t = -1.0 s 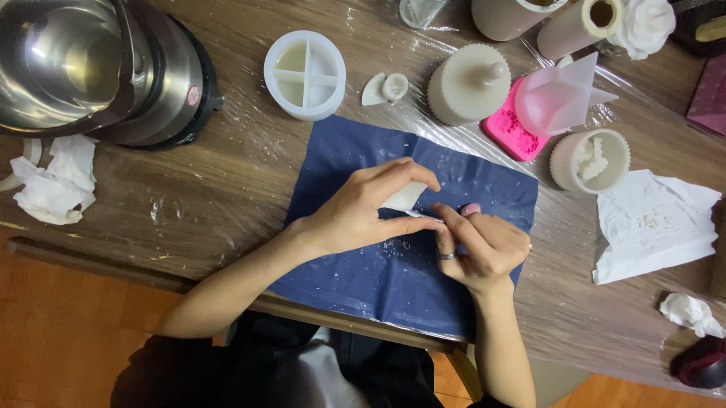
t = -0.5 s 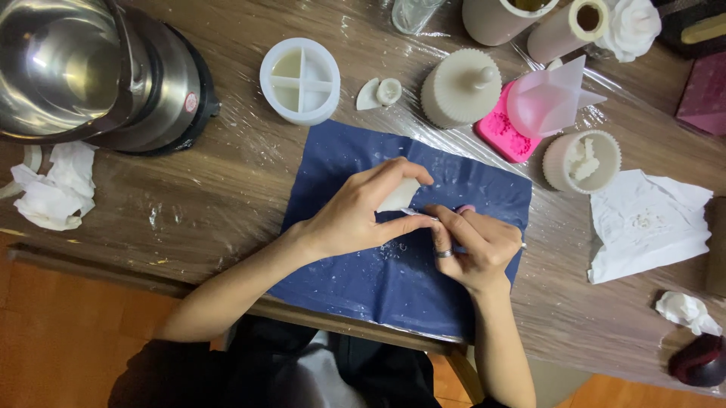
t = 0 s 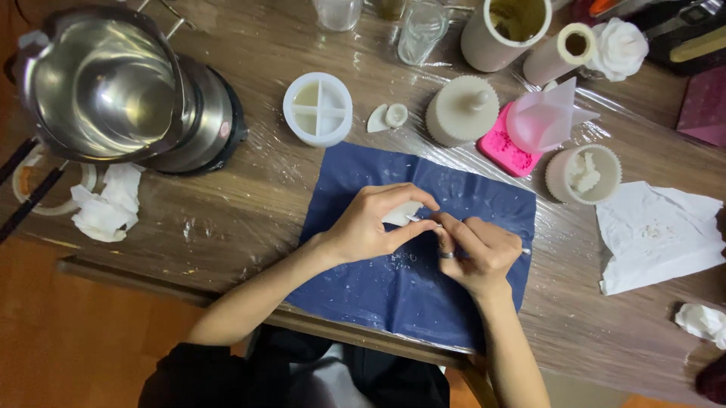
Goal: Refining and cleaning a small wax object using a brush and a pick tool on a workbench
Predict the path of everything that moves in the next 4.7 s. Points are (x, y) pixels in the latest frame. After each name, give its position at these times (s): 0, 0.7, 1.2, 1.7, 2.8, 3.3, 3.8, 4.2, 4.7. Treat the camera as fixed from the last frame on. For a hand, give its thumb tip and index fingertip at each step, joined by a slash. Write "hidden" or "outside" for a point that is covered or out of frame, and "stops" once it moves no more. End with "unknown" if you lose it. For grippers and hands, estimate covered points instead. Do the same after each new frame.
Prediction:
small white wax wedge: (402, 212) (395, 214) (385, 215) (388, 224) (389, 231) (401, 224) (397, 213) (397, 225) (391, 205)
thin metal pick tool: (424, 221) (443, 214) (490, 234) hidden hidden hidden hidden hidden (373, 315)
left hand: (431, 223)/(439, 208) (431, 221)/(423, 217) (415, 210)/(426, 219) (422, 226)/(421, 239) (422, 243)/(417, 229) (430, 235)/(429, 229) (426, 216)/(433, 215) (412, 206)/(408, 217) (422, 223)/(398, 197)
right hand: (438, 224)/(440, 223) (453, 222)/(447, 216) (490, 236)/(490, 224) unknown

